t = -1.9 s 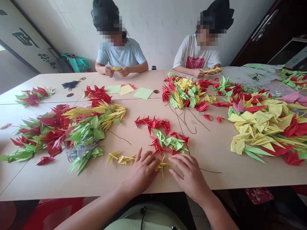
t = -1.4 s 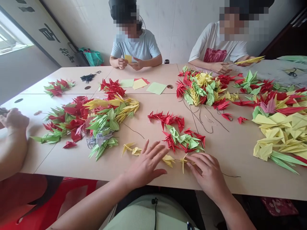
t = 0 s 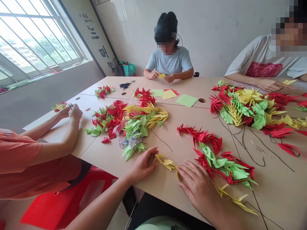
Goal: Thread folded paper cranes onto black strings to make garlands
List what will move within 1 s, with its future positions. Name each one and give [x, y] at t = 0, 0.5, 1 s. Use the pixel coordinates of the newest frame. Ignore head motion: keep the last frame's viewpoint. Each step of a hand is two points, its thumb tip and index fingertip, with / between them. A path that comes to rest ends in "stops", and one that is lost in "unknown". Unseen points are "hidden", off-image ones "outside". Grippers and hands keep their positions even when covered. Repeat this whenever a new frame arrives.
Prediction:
yellow paper crane garland: [211, 185] [203, 184] [199, 182]
right hand: [177, 177]/[174, 168] [164, 177]/[162, 166] [162, 196]/[157, 184]

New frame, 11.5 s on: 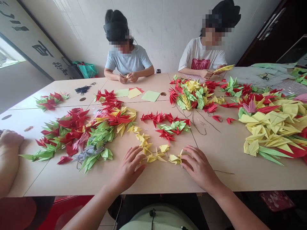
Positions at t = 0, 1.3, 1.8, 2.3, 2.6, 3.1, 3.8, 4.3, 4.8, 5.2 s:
yellow paper crane garland: [156, 157] [161, 161] [155, 159] [154, 160] [159, 166] stops
yellow paper crane garland: [144, 141] [148, 142] [155, 139] [155, 139] [161, 144] [161, 140] [160, 141] [162, 142] [161, 138] [162, 137]
red and green crane garland: [167, 125] [167, 125] [167, 125] [167, 125] [171, 125] [172, 121] [168, 118] [165, 117] stops
left hand: [143, 164]/[146, 158] [149, 167]/[152, 160] [188, 177]/[192, 158] [185, 191]/[187, 173] [166, 136]/[170, 123] [165, 122]/[169, 112] [174, 123]/[177, 118] [142, 138]/[146, 129] [140, 135]/[143, 127] [144, 134]/[146, 126]
right hand: [183, 160]/[180, 159] [193, 138]/[191, 140] [202, 147]/[202, 150] [204, 151]/[203, 153] [206, 152]/[205, 155] [204, 154]/[203, 157] [204, 155]/[202, 156] [212, 146]/[211, 146] [197, 132]/[198, 130] [183, 135]/[181, 129]

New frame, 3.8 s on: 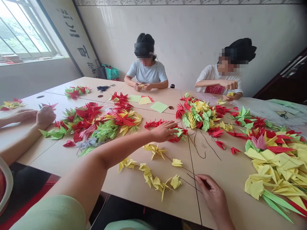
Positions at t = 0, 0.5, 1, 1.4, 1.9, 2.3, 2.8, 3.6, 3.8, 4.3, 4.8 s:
yellow paper crane garland: [156, 151] [159, 152] [159, 148] [160, 148] [161, 147] [159, 146] [161, 145] [161, 145] [158, 145] stops
left hand: [174, 137]/[178, 133] [141, 143]/[147, 136] [140, 140]/[145, 134] [144, 140]/[147, 133] [145, 139]/[148, 136] [145, 140]/[148, 137] [145, 140]/[148, 139] [146, 141]/[147, 142] [146, 142]/[148, 142] [146, 144]/[149, 142] [147, 147]/[150, 141]
right hand: [197, 178]/[196, 179] [207, 171]/[207, 171] [196, 152]/[197, 151] [180, 151]/[180, 145] [183, 154]/[180, 151] [170, 146]/[168, 149] [178, 146]/[176, 144] [177, 147]/[176, 147] [164, 146]/[164, 144] [170, 148]/[169, 146] [162, 149]/[161, 148]

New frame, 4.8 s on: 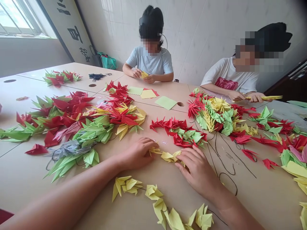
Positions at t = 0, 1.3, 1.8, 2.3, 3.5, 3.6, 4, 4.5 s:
yellow paper crane garland: [170, 157] [182, 156] [185, 159] [180, 159] [174, 164] [171, 170] [167, 174] [170, 172]
left hand: [154, 156]/[160, 149] [157, 159]/[165, 146] [149, 149]/[158, 145] [148, 144]/[154, 142] [151, 146]/[156, 134] [156, 145]/[162, 134] [168, 146]/[172, 133] [178, 152]/[180, 142]
right hand: [178, 162]/[175, 159] [170, 170]/[162, 160] [200, 159]/[196, 152] [200, 170]/[198, 169] [180, 166]/[175, 148] [177, 176]/[169, 155] [183, 149]/[178, 146] [180, 147]/[176, 148]

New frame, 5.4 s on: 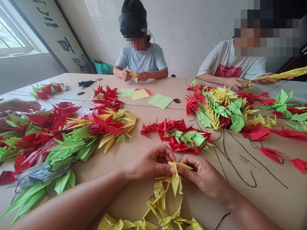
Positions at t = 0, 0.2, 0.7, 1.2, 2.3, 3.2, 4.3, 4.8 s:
yellow paper crane garland: [164, 190] [164, 190] [163, 191] [163, 190] [162, 184] [161, 190] stops
left hand: [177, 171]/[173, 162] [178, 170]/[171, 164] [179, 169]/[173, 162] [177, 168]/[171, 157] [173, 158]/[174, 143] [173, 161]/[176, 144] [178, 168]/[179, 146] [175, 162]/[178, 144]
right hand: [176, 167]/[177, 173] [175, 170]/[181, 176] [176, 166]/[181, 176] [177, 165]/[180, 174] [183, 154]/[177, 148] [178, 162]/[179, 171] [175, 165]/[178, 175] [176, 162]/[179, 171]

